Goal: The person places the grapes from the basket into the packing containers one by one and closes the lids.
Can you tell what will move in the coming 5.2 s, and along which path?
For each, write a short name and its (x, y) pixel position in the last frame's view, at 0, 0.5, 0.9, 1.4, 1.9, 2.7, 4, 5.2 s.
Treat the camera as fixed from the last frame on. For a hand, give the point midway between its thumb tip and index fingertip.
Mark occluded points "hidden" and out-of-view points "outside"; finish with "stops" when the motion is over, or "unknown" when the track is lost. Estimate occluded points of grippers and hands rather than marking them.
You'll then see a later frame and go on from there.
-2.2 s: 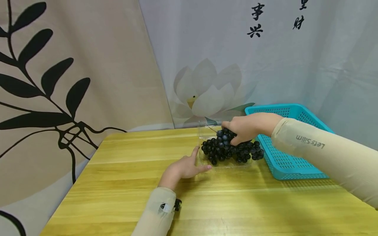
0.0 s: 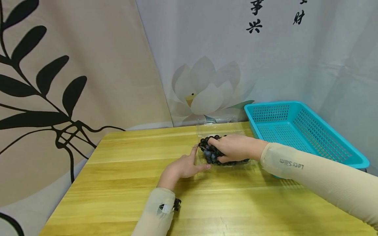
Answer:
bunch of dark blue grapes: (222, 157) (217, 157) (209, 159) (208, 160) (210, 160) (223, 159) stops
right hand: (211, 154) (210, 154) (205, 154) (205, 161) (205, 160) (238, 158) (235, 150) (230, 156)

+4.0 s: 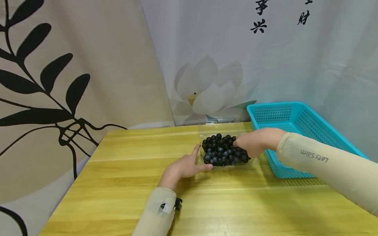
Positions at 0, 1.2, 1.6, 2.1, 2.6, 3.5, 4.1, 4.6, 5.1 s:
bunch of dark blue grapes: (225, 157) (226, 157) (225, 157) (224, 158) (223, 160) (223, 161) (215, 162) (212, 161) (211, 161)
right hand: (238, 150) (233, 155) (231, 158) (224, 157) (226, 164) (223, 165) (215, 164) (211, 164) (209, 162)

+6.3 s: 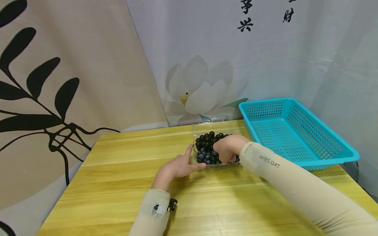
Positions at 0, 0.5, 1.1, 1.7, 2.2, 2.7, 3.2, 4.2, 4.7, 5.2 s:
bunch of dark blue grapes: (213, 157) (213, 162) (209, 182) (207, 178) stops
bunch of glossy black grapes: (213, 140) (213, 140) (209, 160) (206, 156) stops
clear plastic clamshell container: (219, 149) (218, 151) (210, 166) (211, 176) (210, 170) (211, 164) stops
left hand: (196, 152) (194, 154) (184, 169) (174, 153) (170, 141) (170, 138) (172, 140) (185, 157) (185, 158) (184, 163)
right hand: (219, 161) (219, 161) (229, 168) (229, 143) (227, 138) (231, 130) (233, 132) (226, 151) (228, 152) (231, 157)

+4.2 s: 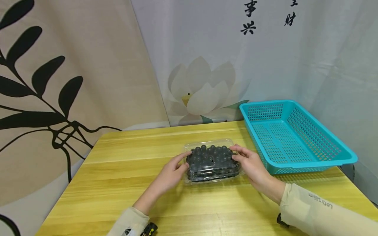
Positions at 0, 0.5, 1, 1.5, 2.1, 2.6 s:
left hand: (187, 156) (187, 157) (185, 162) (183, 164) (184, 178) (185, 180)
right hand: (227, 152) (229, 152) (232, 157) (238, 165) (238, 178) (238, 178)

